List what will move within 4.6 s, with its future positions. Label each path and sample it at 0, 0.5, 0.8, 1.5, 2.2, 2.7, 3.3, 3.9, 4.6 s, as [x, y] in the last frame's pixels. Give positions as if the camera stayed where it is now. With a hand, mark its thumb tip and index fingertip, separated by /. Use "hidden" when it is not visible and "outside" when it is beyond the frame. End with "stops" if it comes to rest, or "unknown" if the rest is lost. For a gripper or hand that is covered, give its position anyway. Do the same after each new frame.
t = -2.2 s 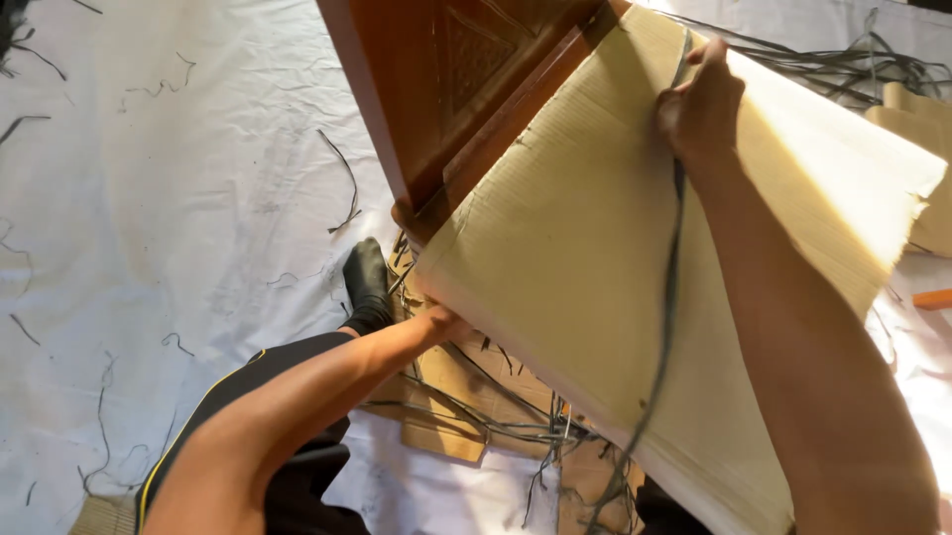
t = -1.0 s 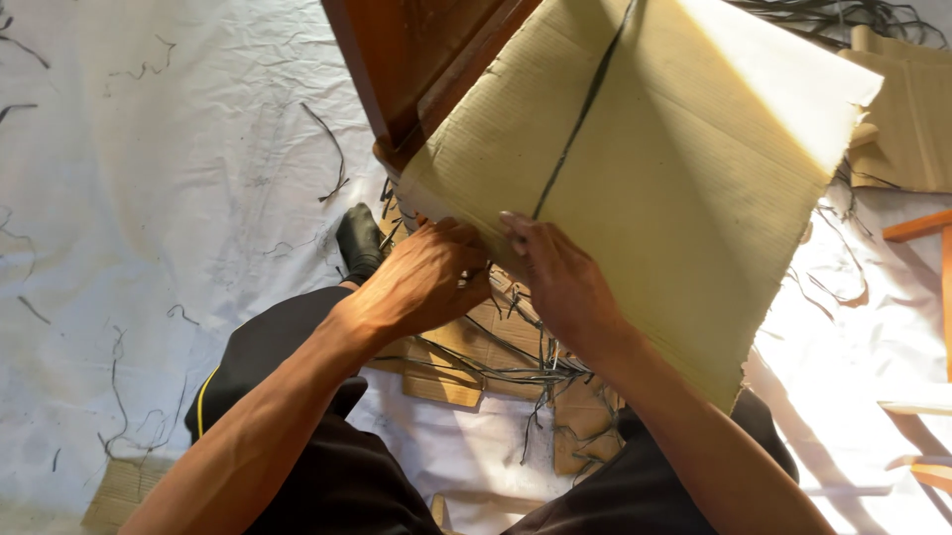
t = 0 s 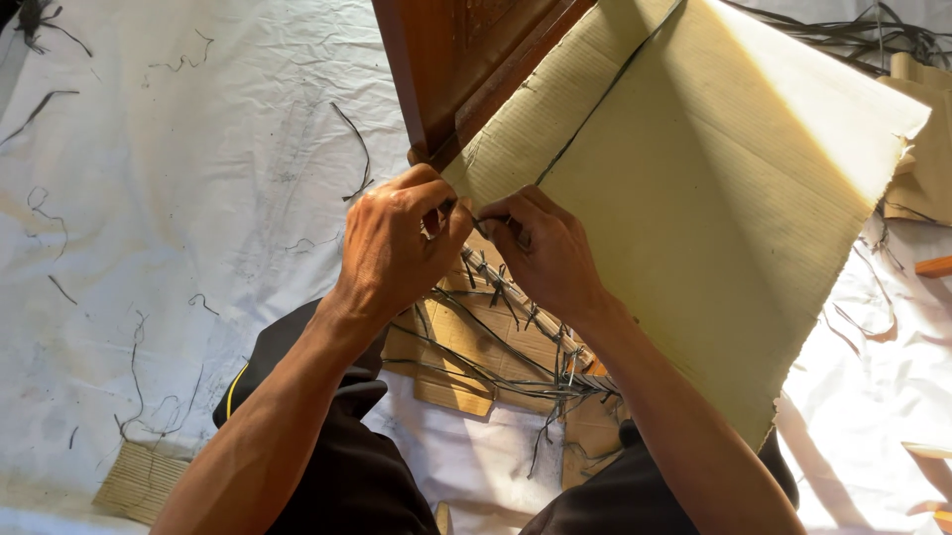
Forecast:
black plastic tying strap: [550, 166] [531, 174] [523, 175] [522, 178] [518, 180] [519, 180] [522, 169] [526, 165] [517, 172]
left hand: [466, 206]/[457, 212] [456, 197]/[444, 206] [457, 177]/[449, 182] [468, 234]/[471, 209] [460, 229]/[474, 218] [463, 228]/[461, 222] [462, 234]/[461, 230] [458, 234]/[466, 235] [451, 235]/[440, 233]
right hand: [491, 222]/[486, 214] [476, 210]/[479, 206] [473, 218]/[476, 210] [474, 231]/[474, 223] [479, 229]/[481, 220] [477, 230]/[481, 220] [498, 195]/[504, 199] [494, 199]/[498, 195] [478, 199]/[483, 204]

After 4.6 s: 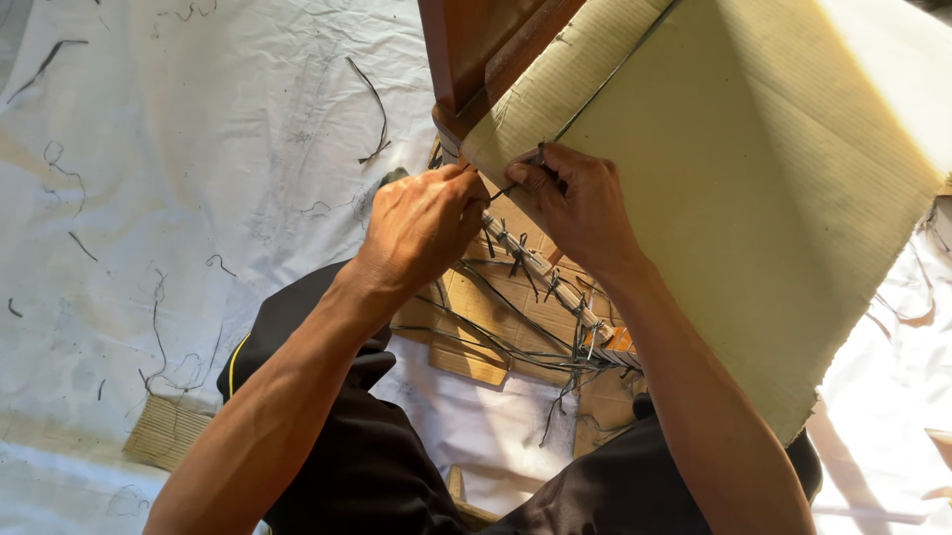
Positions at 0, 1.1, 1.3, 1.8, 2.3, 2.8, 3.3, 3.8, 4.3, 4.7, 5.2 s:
black plastic tying strap: [559, 137] [561, 139] [566, 134] [572, 132] [575, 122] [575, 119] [572, 120] [558, 133] [572, 121] stops
left hand: [483, 204]/[471, 202] [483, 172]/[490, 159] [501, 184]/[497, 174] [508, 185]/[508, 175] [513, 183]/[507, 179] [501, 170]/[506, 154] [502, 176]/[498, 161] [500, 170]/[488, 154] [386, 239]/[344, 260] [376, 196]/[370, 205] [464, 136]/[464, 131]
right hand: [514, 167]/[519, 172] [503, 177]/[515, 181] [507, 174]/[518, 184] [515, 187]/[518, 180] [526, 178]/[532, 168] [520, 173]/[528, 162] [522, 171]/[542, 167] [540, 177]/[547, 173] [535, 178]/[549, 170] [543, 171]/[548, 166] [542, 171]/[548, 162]

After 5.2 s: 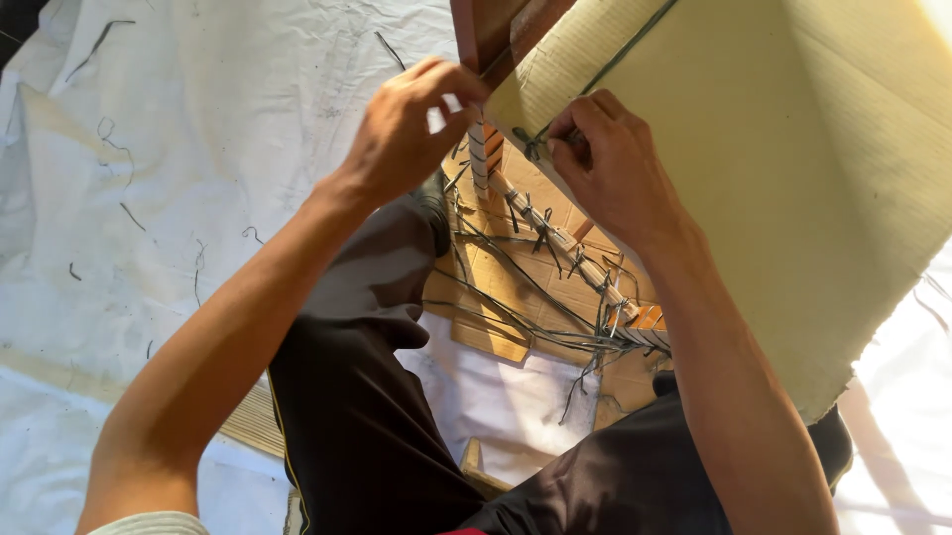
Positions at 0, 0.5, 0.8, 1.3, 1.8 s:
black plastic tying strap: [589, 86] [585, 92] [573, 93] [559, 105] [559, 105]
left hand: [474, 109]/[474, 104] [537, 134]/[531, 125] [529, 131]/[529, 125] [531, 104]/[523, 100] [477, 96]/[471, 92]
right hand: [553, 143]/[559, 134] [554, 139]/[562, 135] [558, 131]/[567, 127] [550, 163]/[558, 152] [538, 311]/[542, 303]

